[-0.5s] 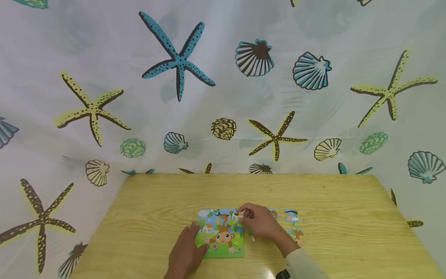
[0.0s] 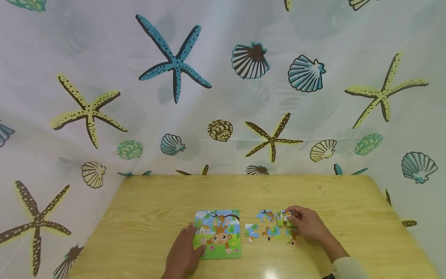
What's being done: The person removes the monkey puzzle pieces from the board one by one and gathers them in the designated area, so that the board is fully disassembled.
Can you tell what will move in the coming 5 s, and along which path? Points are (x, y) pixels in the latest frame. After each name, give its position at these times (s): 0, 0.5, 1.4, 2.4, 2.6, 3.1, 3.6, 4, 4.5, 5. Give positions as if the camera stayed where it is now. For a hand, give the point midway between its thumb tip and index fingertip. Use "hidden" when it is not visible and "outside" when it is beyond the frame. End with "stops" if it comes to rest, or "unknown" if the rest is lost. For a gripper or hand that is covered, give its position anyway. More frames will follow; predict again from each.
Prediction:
puzzle piece with white house: (284, 218) (306, 216) stops
green corner puzzle piece with monkey arm: (233, 249) (233, 249) (233, 249) (233, 249) (233, 249) (233, 249) (231, 247) (234, 244) (262, 250) (303, 242)
right hand: (269, 206) (289, 205) (240, 215) (216, 235) (216, 236) (215, 236) (214, 235) (215, 235) (242, 234) (279, 225)

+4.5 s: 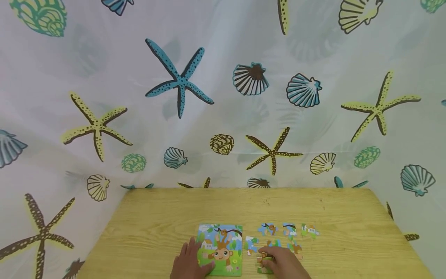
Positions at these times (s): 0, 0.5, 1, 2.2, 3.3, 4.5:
green corner puzzle piece with monkey arm: (265, 263) (306, 255) (315, 247) stops
green edge puzzle piece with monkey chin: (221, 267) (221, 267) (221, 267) (218, 266) (247, 262) (266, 266)
left hand: (197, 240) (198, 240) (199, 241) (193, 242) (193, 243) (191, 247)
right hand: (244, 246) (281, 237) (290, 235) (207, 252) (235, 248) (201, 249)

